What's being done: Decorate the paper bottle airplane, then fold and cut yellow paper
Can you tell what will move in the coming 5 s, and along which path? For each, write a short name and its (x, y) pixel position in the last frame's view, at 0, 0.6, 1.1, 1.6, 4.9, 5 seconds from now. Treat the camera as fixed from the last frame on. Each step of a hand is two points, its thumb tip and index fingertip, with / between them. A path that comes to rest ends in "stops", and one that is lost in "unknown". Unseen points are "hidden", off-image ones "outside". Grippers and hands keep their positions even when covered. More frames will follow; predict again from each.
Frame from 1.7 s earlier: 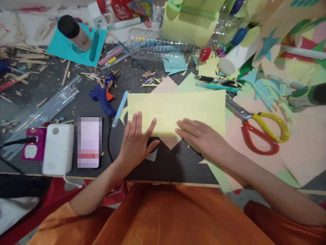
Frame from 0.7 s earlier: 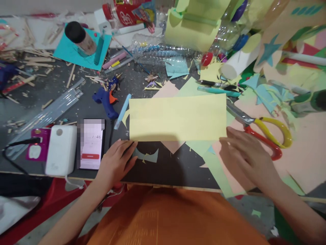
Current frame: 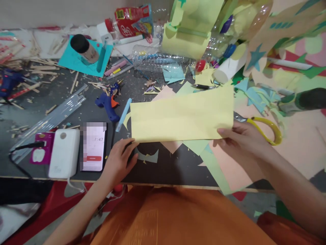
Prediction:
yellow paper sheet: (182, 117) (197, 109) (167, 95) (183, 103) (143, 82) (144, 82)
left hand: (133, 152)/(140, 143) (166, 114)/(168, 102) (152, 108)/(149, 96) unknown
right hand: (213, 129)/(220, 139) (200, 149)/(195, 148) (215, 100)/(191, 112) (191, 113)/(185, 116) unknown

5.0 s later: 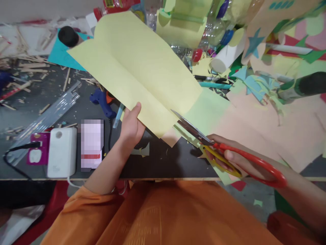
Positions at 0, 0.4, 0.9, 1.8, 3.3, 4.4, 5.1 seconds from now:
yellow paper sheet: (139, 75) (140, 76) (141, 76) (138, 72) (141, 75) (151, 84) (150, 84)
scissors with red and yellow handles: hidden (215, 148) (214, 149) (211, 149) (211, 150) (214, 155) (216, 154)
left hand: (141, 100)/(142, 93) (140, 101)/(142, 94) (141, 102)/(143, 94) (142, 101)/(144, 96) (145, 106)/(148, 104) (151, 110)/(156, 112) (148, 112)/(154, 112)

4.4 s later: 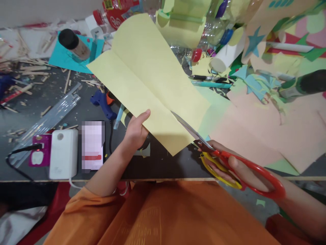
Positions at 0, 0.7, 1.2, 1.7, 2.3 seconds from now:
scissors with red and yellow handles: (215, 156) (216, 155) (212, 154) (209, 152) (207, 151)
left hand: (151, 111)/(156, 113) (148, 112)/(154, 113) (154, 111)/(156, 118) (156, 113)/(161, 117) (155, 113)/(161, 115)
right hand: (228, 160)/(205, 163) (227, 162)/(206, 161) (229, 160)/(206, 167) (216, 156)/(199, 157) (212, 159)/(200, 155)

